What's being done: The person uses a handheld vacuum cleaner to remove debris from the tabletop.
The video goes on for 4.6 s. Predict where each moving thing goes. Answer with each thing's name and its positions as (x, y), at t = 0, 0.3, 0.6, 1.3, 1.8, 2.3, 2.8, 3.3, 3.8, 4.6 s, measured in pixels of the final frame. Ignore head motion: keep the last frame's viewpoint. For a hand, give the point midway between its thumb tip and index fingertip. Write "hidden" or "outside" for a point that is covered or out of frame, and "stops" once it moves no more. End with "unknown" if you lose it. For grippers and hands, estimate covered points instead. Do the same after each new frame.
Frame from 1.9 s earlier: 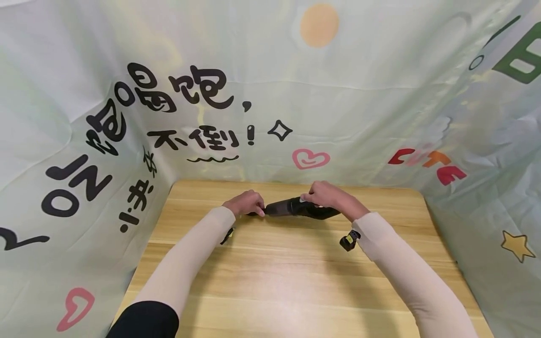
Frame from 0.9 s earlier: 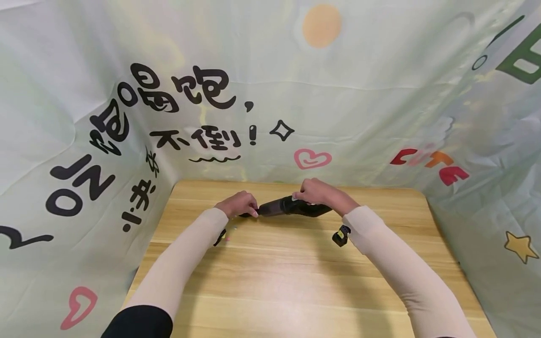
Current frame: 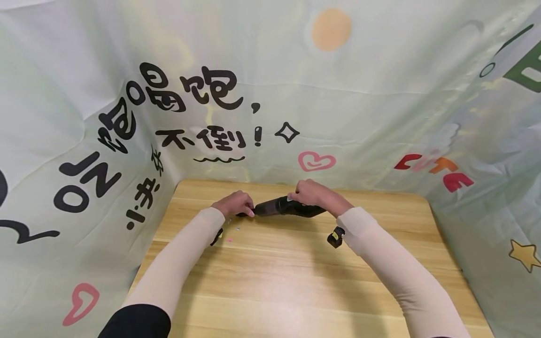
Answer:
black handheld vacuum cleaner: (289, 206) (287, 205) (284, 204) (280, 201) (278, 197) (279, 198) (280, 200) (281, 201) (282, 202) (283, 206)
black vacuum nozzle attachment: (244, 213) (242, 212) (240, 211) (237, 209) (237, 212) (238, 215) (238, 217) (239, 220) (241, 224) (243, 226)
right hand: (300, 201) (298, 201) (295, 199) (289, 197) (288, 191) (288, 192) (290, 191) (290, 193) (289, 194) (292, 198)

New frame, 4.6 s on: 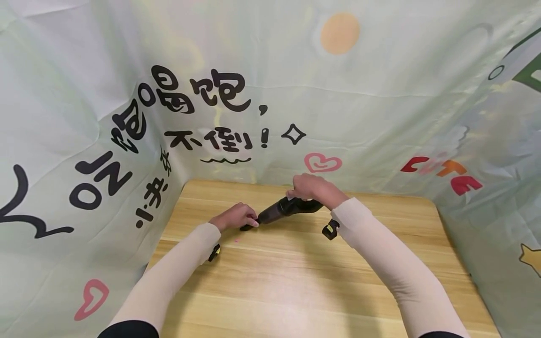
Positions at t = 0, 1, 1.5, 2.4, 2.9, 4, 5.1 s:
black handheld vacuum cleaner: (289, 207) (289, 215) (288, 216) (273, 212) (270, 215) (273, 222) (290, 217)
black vacuum nozzle attachment: (249, 226) (245, 235) (244, 237) (230, 227) (226, 230) (225, 234) (245, 216)
left hand: (262, 225) (258, 235) (258, 238) (243, 228) (240, 231) (238, 236) (250, 220)
right hand: (298, 199) (300, 208) (299, 210) (284, 206) (280, 209) (286, 217) (310, 216)

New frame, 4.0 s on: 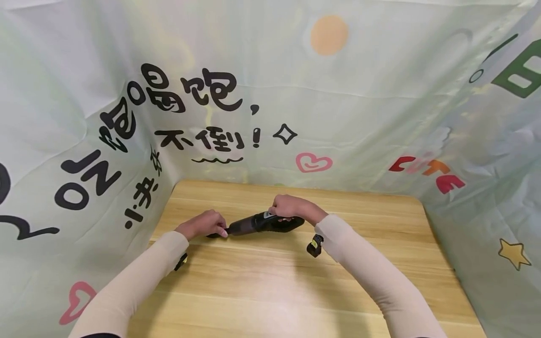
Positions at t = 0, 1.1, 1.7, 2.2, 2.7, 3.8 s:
black handheld vacuum cleaner: (265, 222) (282, 217) (295, 224) (312, 221) (315, 221) (304, 225)
black vacuum nozzle attachment: (217, 234) (237, 216) (249, 221) (248, 219) (256, 218) (262, 219)
left hand: (230, 236) (242, 219) (254, 222) (246, 220) (254, 219) (264, 219)
right hand: (277, 216) (301, 215) (315, 223) (334, 224) (335, 225) (324, 226)

